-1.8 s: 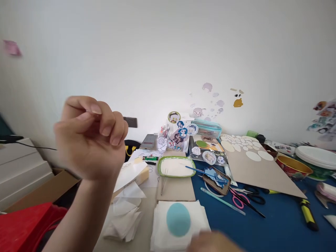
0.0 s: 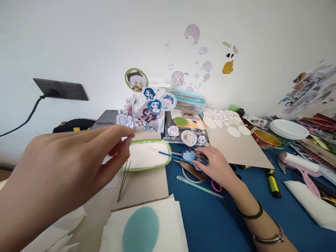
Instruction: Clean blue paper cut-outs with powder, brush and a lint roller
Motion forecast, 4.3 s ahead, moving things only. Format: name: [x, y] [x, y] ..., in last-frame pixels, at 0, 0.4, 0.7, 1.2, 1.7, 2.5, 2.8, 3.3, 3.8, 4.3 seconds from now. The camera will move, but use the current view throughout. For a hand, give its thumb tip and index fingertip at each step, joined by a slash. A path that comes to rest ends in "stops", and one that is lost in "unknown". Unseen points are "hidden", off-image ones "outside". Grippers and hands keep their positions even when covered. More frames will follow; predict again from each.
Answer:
turquoise-blue scalloped paper cut-out: [189, 156] [189, 156] [189, 156] [189, 157] [190, 154] [195, 148] [202, 146] [210, 144] [206, 147] [177, 181]
left hand: [123, 144]/[127, 138] [132, 157]/[133, 154] [131, 157]/[132, 154] [134, 157]/[136, 156] [135, 158]/[138, 157] [141, 160]/[140, 158] [140, 161]/[140, 158] [138, 161]/[140, 158] [139, 160]/[145, 159] [172, 163]/[181, 174]
right hand: [195, 160]/[195, 152] [191, 164]/[190, 150] [190, 163]/[189, 150] [190, 163]/[190, 149] [190, 160]/[190, 148] [195, 151]/[195, 144] [207, 144]/[202, 141] [218, 140]/[209, 139] [208, 149]/[206, 141] [179, 190]/[184, 167]

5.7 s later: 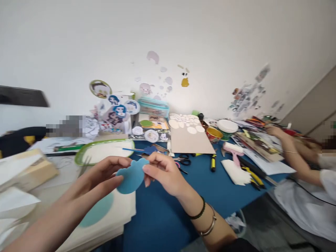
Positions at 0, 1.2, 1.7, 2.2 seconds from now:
turquoise-blue scalloped paper cut-out: [131, 176] outside outside hidden
left hand: [131, 171]/[133, 168] outside/[56, 219] outside/[38, 228] unknown

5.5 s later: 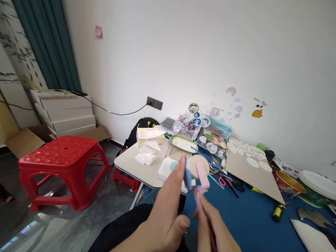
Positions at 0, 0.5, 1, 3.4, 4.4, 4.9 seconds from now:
turquoise-blue scalloped paper cut-out: [188, 178] [199, 181] [192, 178] [184, 183] [185, 181] [190, 188]
pink lint roller: hidden hidden [200, 176] hidden [308, 227] [308, 227]
left hand: [181, 210]/[181, 158] [187, 227]/[187, 163] [188, 202]/[188, 162] [165, 165]/[189, 164] [178, 181]/[186, 168] [169, 169]/[183, 164]

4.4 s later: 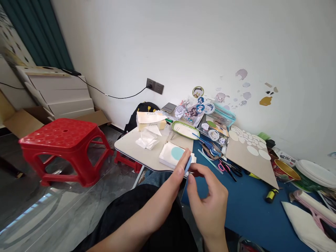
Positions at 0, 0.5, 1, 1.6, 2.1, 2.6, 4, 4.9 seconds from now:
turquoise-blue scalloped paper cut-out: [188, 165] [194, 172] [181, 178] [182, 184] [183, 185] [183, 186] [196, 169] [196, 170]
left hand: [181, 165]/[189, 152] [172, 152]/[186, 148] [175, 156]/[194, 156] [169, 173]/[193, 156] [169, 178]/[192, 156] [170, 178]/[192, 156] [193, 178]/[196, 177] [189, 181]/[195, 181]
right hand: [190, 176]/[188, 170] [206, 168]/[200, 168] [189, 171]/[190, 172] [184, 190]/[182, 205] [186, 188]/[181, 204] [189, 187]/[182, 204] [194, 181]/[187, 181] [196, 179]/[190, 186]

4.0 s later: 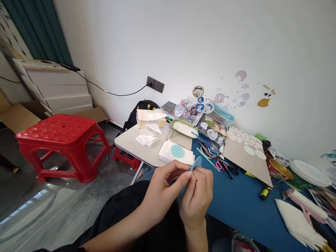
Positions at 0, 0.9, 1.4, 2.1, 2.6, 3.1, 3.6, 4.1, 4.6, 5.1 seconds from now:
turquoise-blue scalloped paper cut-out: [195, 165] [195, 166] [194, 170] [186, 170] [191, 169] [184, 168] [180, 165] [177, 168] [174, 169] [161, 164]
pale blue paper cut-out with white back: hidden hidden hidden [191, 176] [194, 172] [191, 178] [196, 183] [196, 181] [186, 166] [180, 163]
left hand: [192, 173]/[195, 172] [188, 176]/[194, 176] [189, 173]/[193, 176] [182, 162]/[174, 182] [188, 170]/[196, 169] [183, 158]/[193, 163] [177, 151]/[183, 158] [177, 154]/[186, 162] [177, 153]/[187, 159] [163, 149]/[176, 151]
right hand: [193, 176]/[186, 176] [194, 174]/[188, 181] [196, 176]/[188, 178] [197, 180]/[187, 188] [193, 174]/[189, 186] [200, 179]/[190, 187] [210, 187]/[203, 183] [205, 179]/[199, 182] [189, 169]/[184, 172] [185, 165]/[182, 163]

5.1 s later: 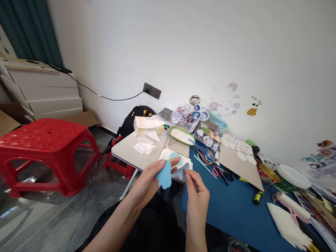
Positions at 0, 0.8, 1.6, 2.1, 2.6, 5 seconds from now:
turquoise-blue scalloped paper cut-out: [164, 175] [185, 186] [181, 184] [175, 184] [175, 184] [164, 173]
pale blue paper cut-out with white back: [181, 172] [196, 178] [187, 177] [189, 174] [190, 175] hidden
left hand: [167, 160]/[178, 160] [187, 175]/[190, 174] [183, 171]/[185, 175] [175, 169]/[181, 176] [175, 169]/[182, 175] [166, 161]/[169, 163]
right hand: [187, 175]/[183, 173] [194, 176]/[188, 176] [193, 174]/[191, 171] [186, 178]/[190, 170] [193, 175]/[196, 168] [218, 145]/[220, 145]

